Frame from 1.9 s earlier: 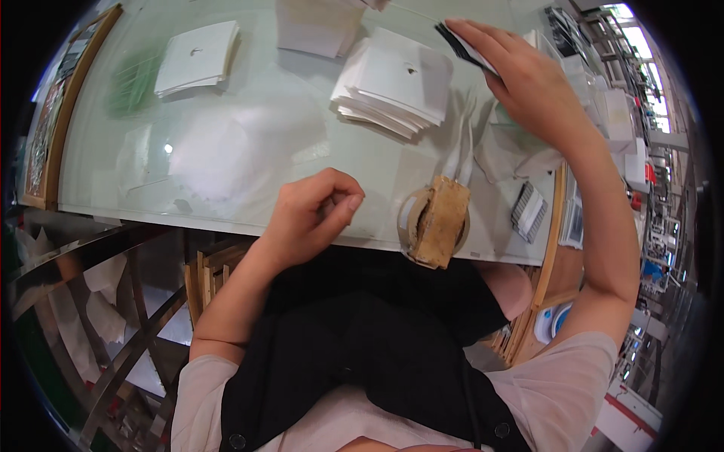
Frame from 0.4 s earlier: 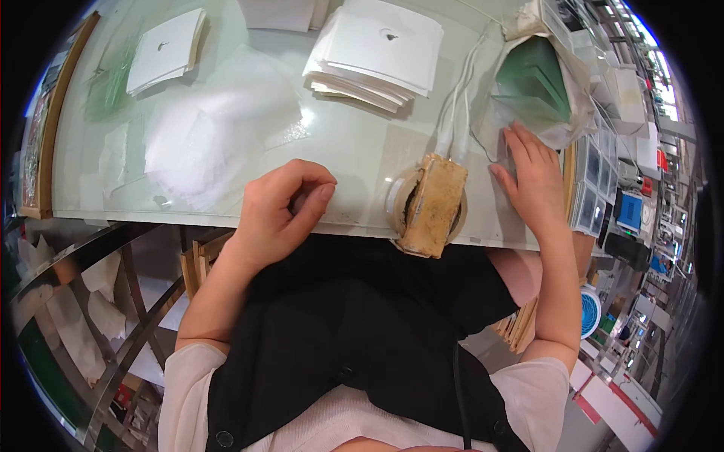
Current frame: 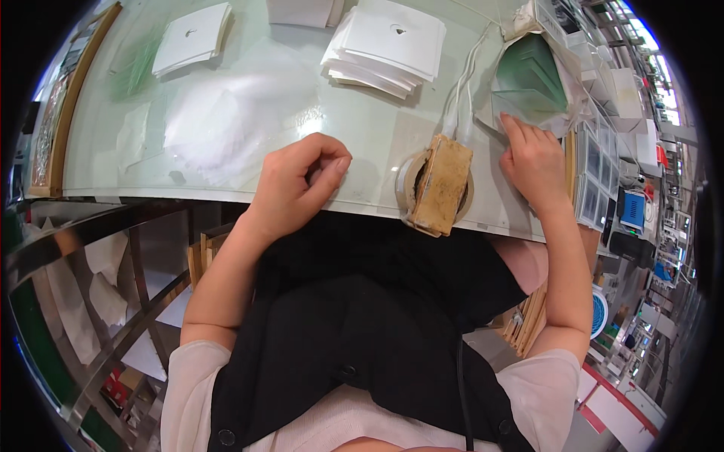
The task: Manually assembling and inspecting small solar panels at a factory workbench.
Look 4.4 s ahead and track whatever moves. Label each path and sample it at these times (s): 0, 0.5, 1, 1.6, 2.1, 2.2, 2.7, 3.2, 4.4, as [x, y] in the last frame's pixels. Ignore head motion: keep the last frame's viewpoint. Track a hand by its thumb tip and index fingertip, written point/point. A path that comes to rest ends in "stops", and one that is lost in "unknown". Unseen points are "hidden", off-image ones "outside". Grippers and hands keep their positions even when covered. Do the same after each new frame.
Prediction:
clear square glass sheet: hidden hidden hidden hidden [533, 86] [533, 86] [530, 94] [547, 105] [473, 318]
left hand: [341, 164]/[339, 160] [351, 153]/[348, 151] [526, 78]/[535, 53] [525, 76]/[505, 47] [526, 75]/[498, 61] [529, 71]/[500, 60] [530, 71]/[494, 72] [537, 81]/[527, 57] [450, 296]/[465, 281]
right hand: [516, 146]/[508, 116] [547, 103]/[540, 98] [551, 110]/[546, 109] [570, 101]/[560, 105] [555, 103]/[547, 103] [552, 99]/[545, 100] [553, 95]/[547, 95] [589, 142]/[580, 136] [538, 299]/[526, 288]

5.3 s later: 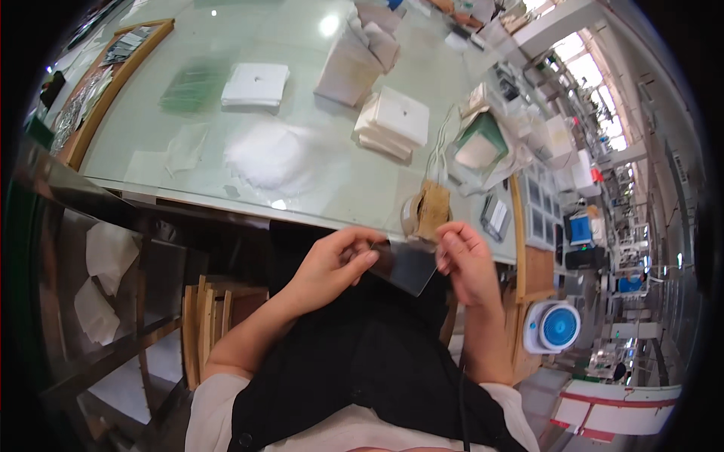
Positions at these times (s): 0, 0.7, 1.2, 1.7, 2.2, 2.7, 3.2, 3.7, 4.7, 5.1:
clear square glass sheet: [405, 266] [428, 215] [426, 214] [426, 214] [426, 214] [428, 223] [430, 223] [443, 240] [460, 301] [460, 291]
translucent film sheet: hidden hidden hidden [471, 214] [478, 262] [464, 284] [456, 281] [460, 279] [472, 286] [468, 282]
left hand: [377, 257]/[382, 239] [409, 222]/[401, 195] [344, 167]/[342, 161] [451, 218]/[466, 212] [457, 264]/[463, 254] [411, 224]/[402, 210] [414, 228]/[402, 216] [424, 237]/[422, 215] [426, 268]/[436, 273] [425, 263]/[437, 256]
right hand: [449, 235]/[442, 232] [450, 197]/[449, 194] [476, 214]/[471, 208] [475, 213]/[447, 206] [489, 242]/[480, 245] [451, 246]/[446, 253] [448, 244]/[449, 247] [458, 251]/[462, 246] [470, 282]/[485, 264] [466, 270]/[482, 257]

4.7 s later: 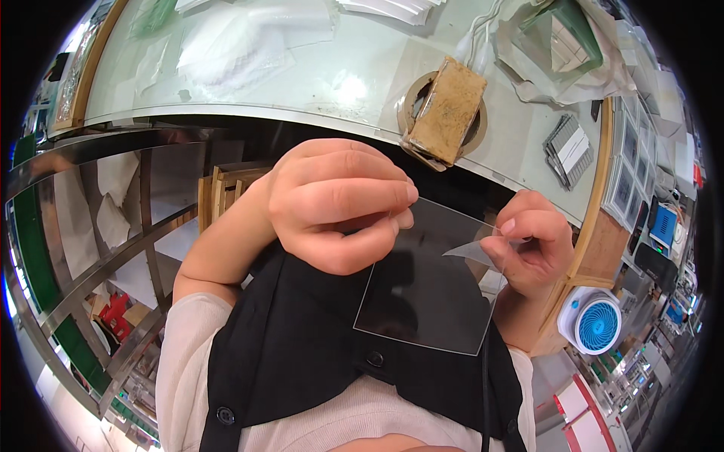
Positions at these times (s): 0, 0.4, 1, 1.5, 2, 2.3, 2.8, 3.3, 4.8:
clear square glass sheet: [430, 277] [442, 259] [459, 214] [468, 153] [475, 157] [481, 171] [522, 221] [514, 169] [447, 126]
translucent film sheet: [473, 254] [472, 243] [493, 260] [465, 224] [467, 221] [481, 228] [523, 228] [515, 215] [514, 203]
left hand: [393, 201]/[386, 220] [395, 191]/[399, 189] [399, 156]/[418, 162] [453, 136]/[446, 125] [471, 160]/[439, 145] [477, 182]/[459, 165] [485, 228]/[481, 222] [457, 166]/[477, 161] [404, 141]/[394, 114]
right hand: [475, 244]/[510, 226] [477, 222]/[512, 210] [513, 212]/[493, 186] [480, 171]/[467, 155] [481, 177]/[477, 163] [492, 182]/[487, 168] [524, 192]/[528, 175] [541, 189]/[544, 170] [539, 174]/[532, 150]

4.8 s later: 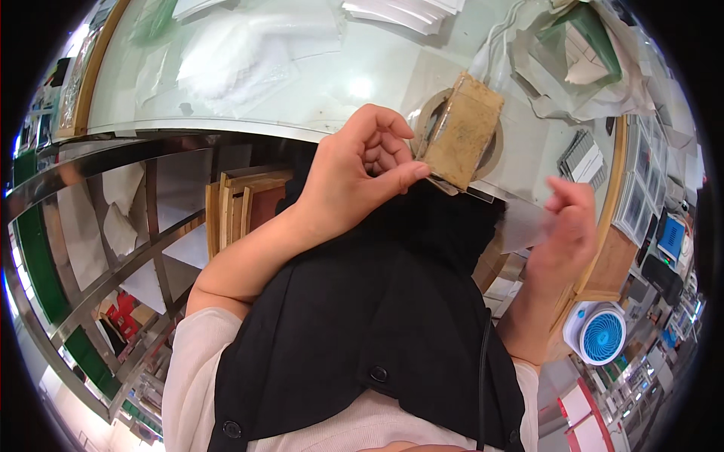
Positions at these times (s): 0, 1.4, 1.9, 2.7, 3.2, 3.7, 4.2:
clear square glass sheet: [462, 147] [463, 152] [464, 153] [447, 140] [440, 146] [440, 146] [464, 153]
translucent film sheet: [525, 226] [466, 157] [466, 158] [447, 143] [439, 148] [439, 148] [465, 155]
gray solar cell panel with white strip: [584, 160] [584, 160] [584, 160] [584, 160] [580, 172] [593, 163] [464, 142]
left hand: [417, 166]/[407, 137] [404, 173]/[424, 155] [401, 173]/[420, 153] [412, 157]/[408, 128] [401, 167]/[400, 138] [383, 137]/[385, 114] [405, 160]/[404, 134]
right hand: [554, 209]/[548, 178] [506, 130]/[508, 102] [506, 130]/[507, 106] [532, 183]/[543, 159] [570, 197]/[603, 162] [581, 182]/[614, 147] [470, 182]/[504, 100]

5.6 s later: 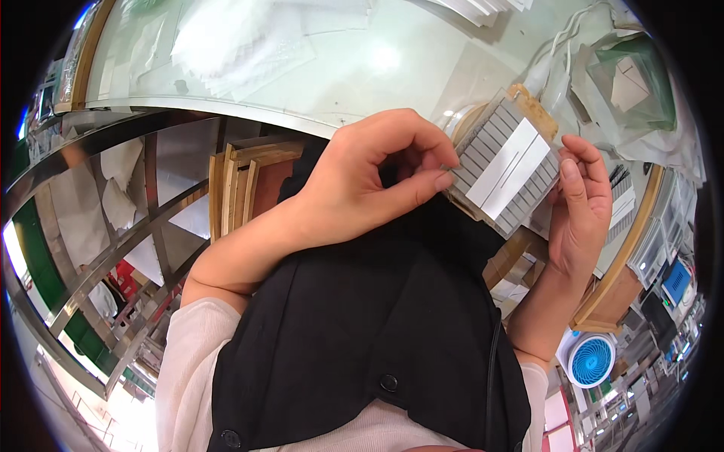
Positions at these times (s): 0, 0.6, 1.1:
left hand: [432, 181]/[444, 164] [434, 183]/[443, 155] [428, 188]/[436, 139]

